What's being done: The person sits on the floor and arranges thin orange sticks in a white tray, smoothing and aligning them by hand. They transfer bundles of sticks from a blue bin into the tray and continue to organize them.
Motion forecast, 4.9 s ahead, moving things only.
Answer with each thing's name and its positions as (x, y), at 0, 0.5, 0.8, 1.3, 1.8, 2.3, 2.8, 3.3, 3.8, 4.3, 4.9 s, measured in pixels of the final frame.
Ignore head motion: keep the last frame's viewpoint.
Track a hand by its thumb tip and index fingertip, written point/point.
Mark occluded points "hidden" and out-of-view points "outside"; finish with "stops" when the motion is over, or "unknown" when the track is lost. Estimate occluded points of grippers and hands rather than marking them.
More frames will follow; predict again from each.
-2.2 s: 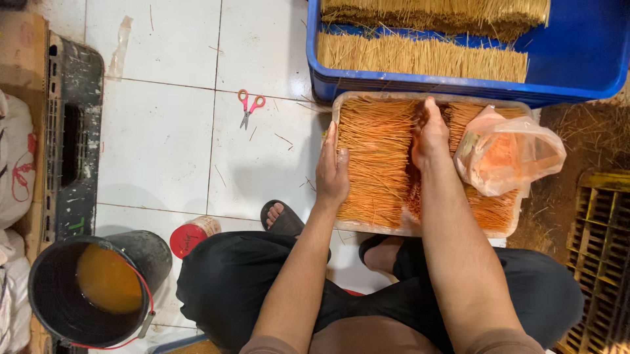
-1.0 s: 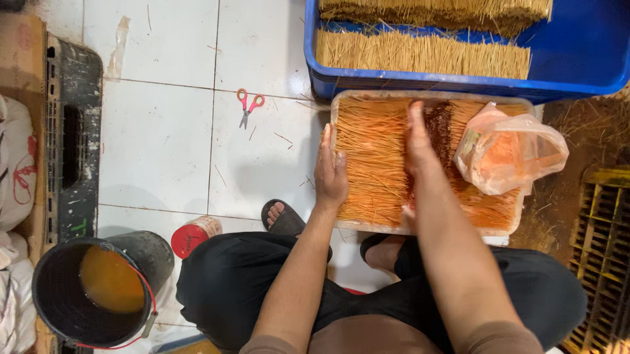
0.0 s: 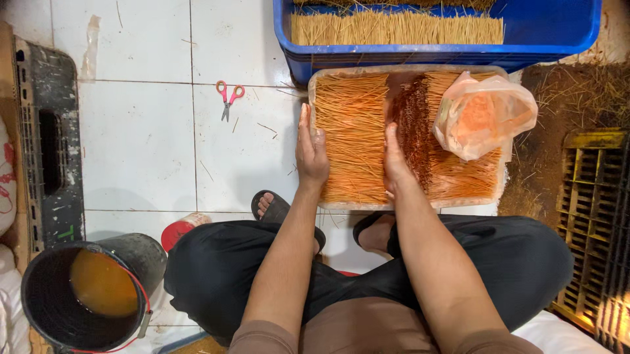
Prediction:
left hand: (318, 129)/(305, 106) (330, 140)/(314, 115) (351, 162)/(339, 134) (352, 186)/(350, 161) (314, 159)/(307, 139) (302, 161)/(299, 140) (329, 165)/(316, 142) (327, 154)/(313, 132) (324, 134)/(308, 111) (327, 132)/(308, 109) (328, 131)/(310, 106)
right hand: (401, 126)/(386, 134) (398, 134)/(390, 138) (370, 193)/(382, 185) (381, 192)/(387, 186) (561, 189)/(569, 174) (344, 190)/(348, 182) (326, 155)/(335, 125) (331, 154)/(333, 127) (332, 142)/(332, 113) (319, 107)/(327, 76) (331, 94)/(333, 72)

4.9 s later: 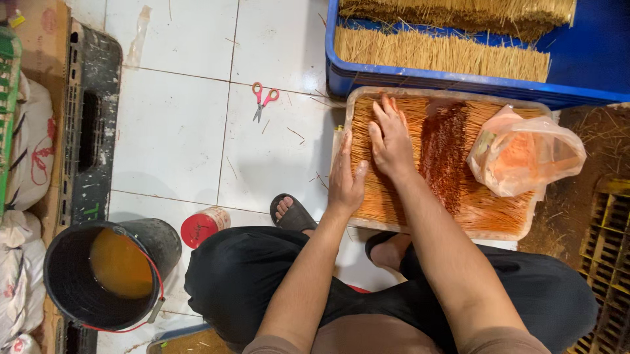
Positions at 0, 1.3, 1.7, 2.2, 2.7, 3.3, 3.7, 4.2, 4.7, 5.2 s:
left hand: (363, 160)/(348, 133) (360, 175)/(349, 148) (357, 178)/(346, 151) (358, 176)/(348, 149) (355, 175)/(345, 149) (357, 182)/(347, 155) (343, 177)/(332, 155) (391, 204)/(379, 172) (396, 203)/(369, 169) (395, 196)/(365, 164)
right hand: (370, 124)/(374, 102) (427, 149)/(421, 143) (506, 163)/(498, 147) (486, 153)/(490, 147) (419, 144)/(419, 140) (395, 182)/(392, 180) (349, 203)/(359, 163) (380, 162)/(382, 138) (356, 138)/(372, 103) (354, 134)/(369, 103)

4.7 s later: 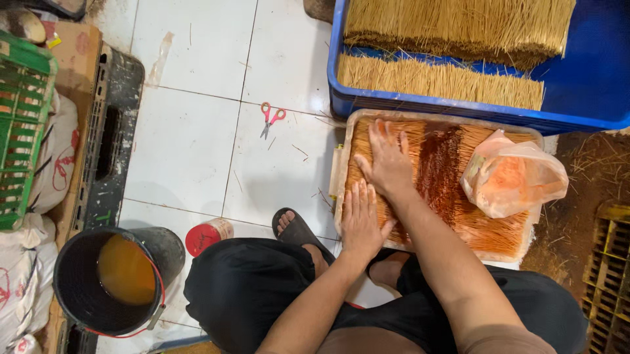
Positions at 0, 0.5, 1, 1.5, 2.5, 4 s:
bundle of thin tan sticks: hidden hidden hidden hidden (562, 62) (493, 80)
left hand: (395, 220)/(368, 186) (393, 213)/(365, 181) (392, 199)/(363, 171) (355, 194)/(324, 169) (481, 90)/(455, 62) (488, 81)/(456, 80)
right hand: (357, 155)/(373, 123) (355, 152)/(370, 122) (442, 117)/(445, 121) (456, 142)/(439, 145) (576, 93)/(607, 86) (490, 85)/(500, 91)

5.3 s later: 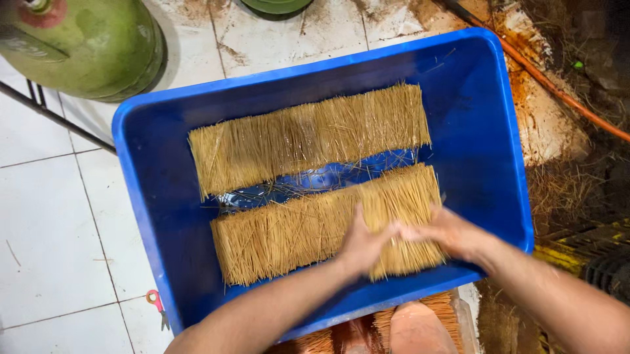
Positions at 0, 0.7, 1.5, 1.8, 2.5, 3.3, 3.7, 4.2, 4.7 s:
bundle of thin tan sticks: (402, 226) (332, 161) (309, 352) (313, 348) (316, 351) outside outside outside outside
left hand: (397, 225)/(374, 201) (324, 172)/(273, 144) outside/(311, 333) outside/(317, 341) outside/(320, 326) outside outside (250, 338)/(238, 300) (273, 345)/(256, 300)
right hand: (405, 238)/(400, 205) (338, 178)/(334, 144) outside/(299, 315) (302, 336)/(287, 282) outside outside/(334, 347) (327, 344)/(331, 333) (316, 342)/(316, 330) (286, 323)/(288, 286)

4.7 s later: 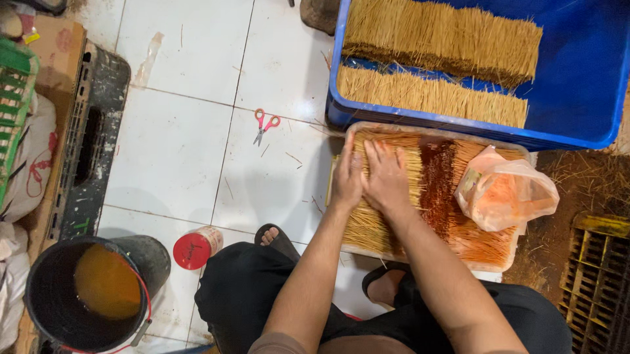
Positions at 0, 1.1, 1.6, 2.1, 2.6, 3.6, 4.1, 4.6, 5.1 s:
bundle of thin tan sticks: (379, 195) (383, 192) (387, 188) (390, 191) (388, 190) (381, 180) (382, 177) (384, 175) (383, 187)
left hand: (357, 155)/(349, 133) (361, 147)/(351, 127) (355, 184)/(344, 161) (362, 210)/(345, 183) (353, 227)/(337, 203) (327, 211)/(320, 188) (360, 210)/(341, 183) (359, 200)/(343, 173) (344, 194)/(335, 170)
right hand: (358, 165)/(370, 140) (452, 144)/(429, 142) (447, 176)/(425, 175) (441, 198)/(420, 184) (436, 208)/(416, 194) (371, 244)/(371, 240) (350, 196)/(366, 167) (368, 199)/(373, 180) (383, 203)/(381, 194)

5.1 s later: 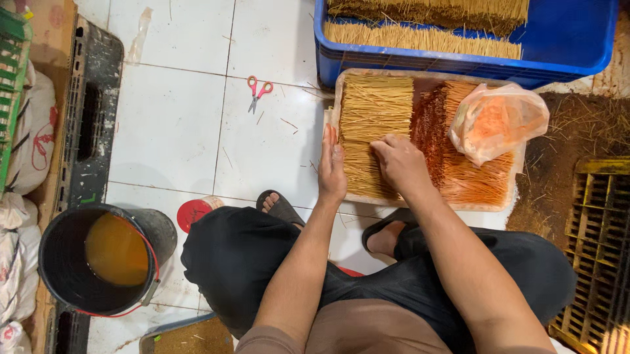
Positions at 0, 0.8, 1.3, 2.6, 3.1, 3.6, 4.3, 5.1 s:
left hand: (337, 144)/(327, 124) (342, 144)/(330, 123) (348, 125)/(333, 105) (348, 104)/(332, 87) (354, 101)/(338, 80) (346, 103)/(335, 80) (403, 207)/(390, 187) (384, 217)/(381, 195)
right hand: (377, 151)/(374, 142) (371, 161)/(371, 152) (378, 130)/(378, 123) (352, 107)/(362, 84) (429, 84)/(418, 93) (443, 91)/(446, 88) (484, 134)/(491, 119) (475, 137)/(472, 134)

